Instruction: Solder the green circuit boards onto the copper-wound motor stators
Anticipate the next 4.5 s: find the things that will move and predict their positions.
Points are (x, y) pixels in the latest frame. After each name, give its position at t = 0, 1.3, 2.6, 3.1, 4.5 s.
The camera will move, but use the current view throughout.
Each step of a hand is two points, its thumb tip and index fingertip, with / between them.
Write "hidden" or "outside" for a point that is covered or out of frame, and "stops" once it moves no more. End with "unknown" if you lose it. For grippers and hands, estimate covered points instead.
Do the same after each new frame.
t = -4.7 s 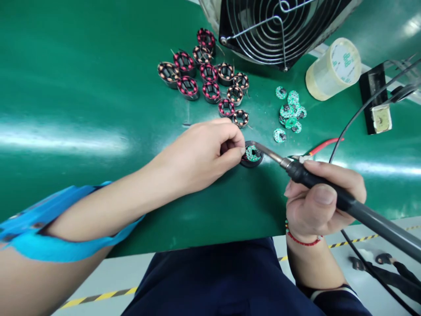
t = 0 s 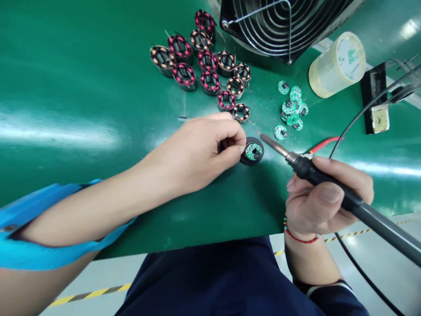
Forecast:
soldering iron: (335, 191) (284, 176) (273, 169) (267, 172) (286, 178)
stator with green circuit board: (253, 152) (253, 150) (252, 154) (241, 149) (247, 163)
left hand: (238, 145)/(236, 156) (247, 152)/(244, 151) (260, 157)/(266, 157) (246, 155)/(248, 144) (247, 165)/(260, 156)
right hand: (313, 188)/(318, 149) (259, 159)/(270, 131) (251, 162)/(248, 129) (247, 166)/(246, 129) (259, 164)/(276, 133)

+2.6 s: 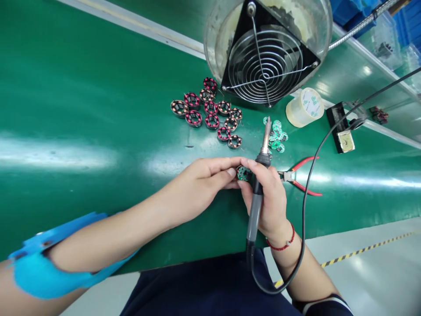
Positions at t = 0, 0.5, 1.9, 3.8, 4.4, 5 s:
soldering iron: (259, 184) (254, 187) (268, 191) (319, 158) (305, 167) (303, 191)
stator with green circuit board: (243, 174) (234, 170) (243, 183) (153, 88) (145, 80) (136, 70)
copper-wound stator: (180, 109) (180, 109) (180, 109) (180, 109) (156, 105) (126, 100)
left hand: (249, 175)/(254, 175) (238, 175)/(240, 165) (239, 183)/(250, 174) (157, 96)/(160, 95) (180, 112)/(174, 88) (152, 111)/(147, 106)
right hand: (242, 180)/(239, 157) (240, 183)/(237, 158) (248, 181)/(257, 160) (302, 146)/(312, 132) (291, 156)/(288, 142) (281, 177)/(281, 163)

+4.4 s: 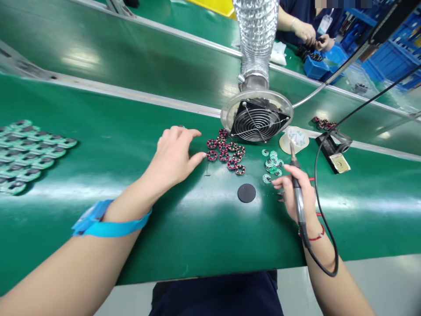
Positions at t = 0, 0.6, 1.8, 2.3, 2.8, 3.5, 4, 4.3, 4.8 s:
soldering iron: (297, 186) (295, 206) (264, 211) (262, 211) (271, 210) (264, 210) (276, 203) (259, 199) (281, 186)
copper-wound stator: (189, 149) (174, 149) (246, 203) (244, 204) (250, 202) (247, 203) (260, 193) (248, 194) (246, 194)
left hand: (202, 152)/(200, 137) (185, 153)/(182, 150) (246, 196)/(235, 199) (243, 198)/(236, 204) (239, 190)/(228, 192) (232, 183)/(221, 187) (230, 178)/(219, 186) (227, 173)/(220, 181) (246, 196)/(250, 191)
right hand: (284, 178)/(280, 167) (277, 196)/(274, 183) (239, 210)/(251, 187) (242, 213)/(246, 188) (248, 210)/(257, 190) (244, 210)/(249, 188) (258, 199)/(257, 180) (248, 197)/(241, 184) (274, 187)/(267, 171)

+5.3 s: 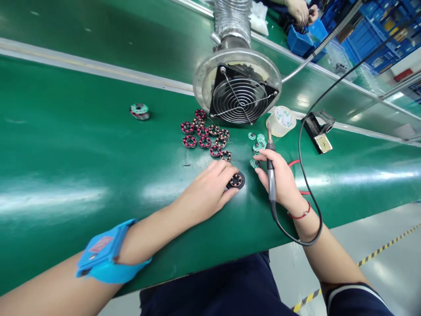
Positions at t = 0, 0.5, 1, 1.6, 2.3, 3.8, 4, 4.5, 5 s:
soldering iron: (271, 171) (254, 187) (254, 184) (258, 184) (277, 183) (276, 176) (273, 181) (279, 180) (278, 179)
round green circuit board: (255, 163) (234, 181) stops
handful of copper-wound stators: (174, 59) (174, 59) (174, 59) (174, 59) (174, 59) hidden (167, 175) (185, 147) (185, 147)
small bunch of copper-wound stators: hidden hidden hidden hidden (184, 17) (184, 17) (184, 17) (184, 17) (127, 19)
left hand: (233, 185)/(236, 179) (224, 177)/(228, 181) (225, 177)/(226, 182) (220, 177)/(233, 177) (153, 75)/(131, 36) unknown
right hand: (256, 170)/(253, 153) (240, 185)/(232, 170) (241, 185)/(234, 170) (242, 185)/(241, 166) (262, 174)/(266, 158) (268, 167)/(269, 152) (264, 169)/(263, 154) (268, 167)/(268, 154) (269, 168)/(267, 154)

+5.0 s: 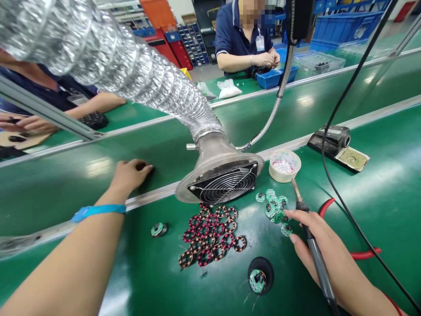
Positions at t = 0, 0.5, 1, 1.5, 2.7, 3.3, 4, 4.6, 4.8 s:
soldering iron: (314, 250) (314, 258) (280, 282) (282, 290) (282, 287) (281, 283) (280, 287) (286, 289) (282, 292)
round green circuit board: (257, 280) (257, 280) (259, 280) (258, 288) (259, 283) (260, 283) (257, 291) (259, 284) (258, 285)
small bunch of copper-wound stators: (141, 166) (183, 234) hidden hidden hidden hidden hidden hidden hidden
left hand: (159, 162)/(163, 171) (178, 233)/(193, 202) (245, 280)/(250, 262) (237, 282)/(248, 250) (247, 273)/(253, 268) (251, 273)/(255, 281) (253, 276)/(253, 282) (250, 275)/(249, 284) (250, 275)/(249, 284)
right hand: (296, 232)/(284, 216) (293, 237)/(282, 223) (267, 282)/(247, 260) (266, 288)/(246, 271) (264, 282)/(249, 269) (262, 283)/(247, 270) (264, 273)/(246, 268) (267, 283)/(249, 263) (266, 283)/(245, 265)

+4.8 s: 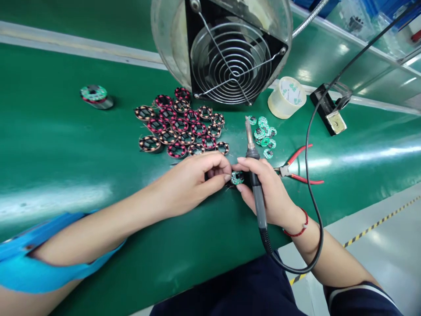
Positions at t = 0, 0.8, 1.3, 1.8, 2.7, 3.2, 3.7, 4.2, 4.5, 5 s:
soldering iron: (257, 186) (307, 226) (302, 222) (295, 213) (255, 189) (260, 197) (279, 205) (303, 215) (298, 213) (294, 200)
right hand: (240, 183)/(229, 160) (276, 216)/(273, 199) (268, 211)/(268, 195) (263, 209)/(268, 180) (238, 181)/(229, 156) (247, 186)/(229, 169) (254, 183)/(249, 159) (270, 214)/(258, 192) (270, 206)/(255, 191) (269, 196)/(269, 159)

